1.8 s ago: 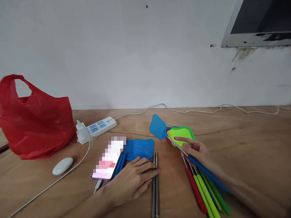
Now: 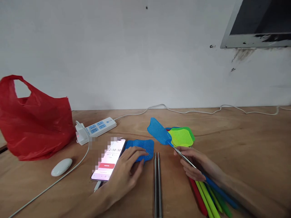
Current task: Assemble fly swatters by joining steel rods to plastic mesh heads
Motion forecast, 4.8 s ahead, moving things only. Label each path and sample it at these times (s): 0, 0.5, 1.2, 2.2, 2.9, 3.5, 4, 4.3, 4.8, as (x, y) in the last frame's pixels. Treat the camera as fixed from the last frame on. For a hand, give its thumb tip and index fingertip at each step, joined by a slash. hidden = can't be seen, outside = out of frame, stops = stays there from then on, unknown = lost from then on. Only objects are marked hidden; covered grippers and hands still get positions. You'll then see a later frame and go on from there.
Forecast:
blue mesh swatter head: (159, 131) (155, 150) (149, 158) (154, 149) (143, 149) stops
steel rod: (186, 159) (188, 172) (186, 179) (185, 161) (184, 162) (188, 165) (195, 159) (179, 146) (172, 158)
blue handle grip: (221, 192) (233, 203) (227, 205) (211, 197) (211, 199) (213, 199) (204, 193) (154, 142) (148, 162)
left hand: (142, 161)/(149, 157) (139, 155)/(137, 135) (137, 146)/(136, 144) (139, 149)/(138, 142) (139, 147)/(136, 152) (140, 154)/(140, 156) (143, 158)/(144, 152) (141, 156)/(144, 149) (146, 166)/(148, 165)
right hand: (180, 151)/(173, 155) (177, 164)/(185, 177) (172, 168)/(179, 183) (178, 159)/(167, 152) (178, 163)/(167, 155) (178, 152)/(173, 164) (185, 141)/(184, 152) (182, 144)/(179, 144) (173, 158)/(169, 155)

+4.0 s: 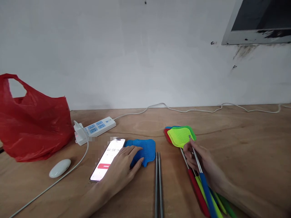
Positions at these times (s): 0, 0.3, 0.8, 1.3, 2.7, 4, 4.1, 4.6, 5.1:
steel rod: (196, 159) (180, 146) (174, 158) (175, 160) (175, 137) (175, 146) (179, 148) (178, 175) (161, 182)
blue handle grip: (207, 195) (154, 141) (147, 162) (151, 166) (132, 154) hidden hidden hidden (122, 162)
left hand: (143, 159)/(144, 152) (141, 156)/(144, 149) (146, 167)/(149, 165) (147, 170)/(145, 172) (135, 156)/(139, 143) (141, 164)/(139, 169) (142, 165)/(140, 171) (145, 173)/(141, 181) (146, 181)/(144, 185)
right hand: (187, 141)/(185, 152) (184, 144)/(180, 143) (174, 158)/(170, 155) (176, 161)/(172, 162) (187, 143)/(182, 143) (186, 142)/(183, 142) (189, 139)/(185, 140) (177, 148)/(171, 153) (177, 155)/(172, 157)

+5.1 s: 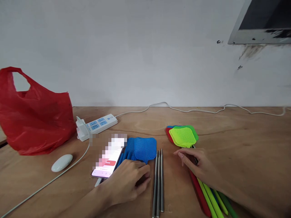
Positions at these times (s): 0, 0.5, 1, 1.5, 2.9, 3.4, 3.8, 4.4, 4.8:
lime mesh swatter head: (183, 137) (183, 137) (183, 137) (182, 136) (163, 152) (159, 173) (155, 152) (158, 171) (157, 154)
steel rod: hidden hidden hidden (192, 159) (199, 175) (199, 183) (195, 171) (195, 169) (194, 166)
lime handle grip: (217, 198) (217, 198) (217, 198) (217, 198) (237, 203) (237, 199) (234, 200) (229, 202) (222, 202)
left hand: (147, 179)/(145, 182) (149, 188)/(170, 186) (151, 188)/(168, 187) (151, 184)/(164, 182) (142, 155)/(146, 138) (144, 162)/(153, 156) (145, 155)/(141, 165) (150, 157)/(145, 167) (150, 157)/(150, 155)
right hand: (179, 154)/(174, 156) (181, 150)/(179, 154) (181, 156)/(178, 152) (190, 151)/(187, 146) (181, 170)/(177, 178) (181, 179)/(188, 199) (177, 165)/(192, 181) (183, 162)/(174, 163) (183, 157)/(174, 156)

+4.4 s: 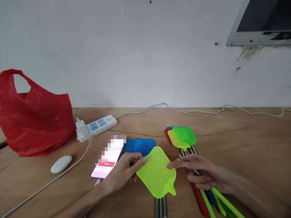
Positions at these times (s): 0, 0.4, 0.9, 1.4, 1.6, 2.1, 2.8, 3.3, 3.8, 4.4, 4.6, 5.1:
lime mesh swatter head: (156, 172) (155, 155) (142, 150) stops
steel rod: (193, 170) (192, 167) (201, 163) (184, 151) (179, 155) (180, 157) (172, 171) (170, 173) (168, 164) (172, 175) (173, 174) (177, 170)
lime handle grip: (227, 203) (220, 203) (215, 199) (157, 161) (151, 159) (154, 157) (150, 173) (151, 176) (132, 172) (145, 178) (149, 177) (140, 186)
left hand: (148, 158)/(144, 168) (149, 158)/(149, 156) (134, 145)/(135, 143) (142, 154)/(143, 157) (148, 164)/(147, 161) (149, 160)/(147, 160) (150, 177)/(147, 180) (153, 178)/(151, 183) (136, 173)/(133, 178) (145, 178)/(141, 181) (151, 180)/(147, 184) (140, 186)/(138, 195)
right hand: (182, 163)/(173, 164) (181, 158)/(172, 157) (187, 142)/(196, 160) (184, 143)/(180, 150) (180, 150)/(175, 151) (177, 160)/(174, 163) (176, 173)/(181, 180) (175, 175)/(183, 180) (189, 161)/(190, 167) (189, 169)/(187, 175) (182, 176)/(179, 180) (194, 168)/(186, 173)

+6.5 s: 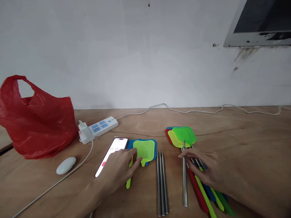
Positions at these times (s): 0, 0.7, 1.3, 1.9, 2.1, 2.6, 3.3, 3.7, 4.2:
steel rod: (185, 174) (186, 157) (182, 178) (176, 177) (175, 173) (175, 171) (185, 172) (170, 182) (169, 183)
lime handle grip: (130, 174) (133, 158) stops
left hand: (140, 157)/(132, 165) (145, 152)/(140, 160) (152, 168)/(155, 164) (152, 165)/(151, 171) (149, 162)/(150, 166) (150, 159)/(149, 166) (151, 163)/(151, 167) (153, 170)/(153, 175) (153, 171)/(152, 177)
right hand: (189, 161)/(182, 157) (179, 146)/(177, 143) (171, 173)/(167, 184) (169, 176)/(163, 185) (170, 173)/(165, 181) (171, 172)/(169, 181) (172, 156)/(184, 167) (176, 162)/(187, 172) (172, 198)/(182, 184)

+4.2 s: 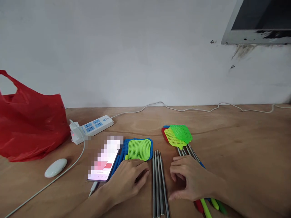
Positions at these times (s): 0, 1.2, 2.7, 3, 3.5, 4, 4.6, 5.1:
green mesh swatter head: (181, 133) (181, 133) (169, 131) (157, 145) (150, 158) (142, 152) (156, 171) (149, 159)
steel rod with green grip: (217, 199) (217, 199) (221, 187) (214, 177) (204, 163) (203, 157) (198, 168) (195, 168)
left hand: (148, 172)/(147, 178) (149, 177)/(149, 183) (147, 173)/(147, 178) (139, 156)/(140, 143) (142, 157)/(135, 170) (137, 146)/(134, 155) (145, 158)/(145, 150) (140, 150)/(138, 146)
right hand: (167, 199)/(178, 184) (182, 153)/(180, 149) (182, 146)/(177, 143) (176, 156)/(173, 158) (172, 161)/(171, 164) (176, 155)/(175, 154) (182, 173)/(168, 166) (177, 174)/(166, 169)

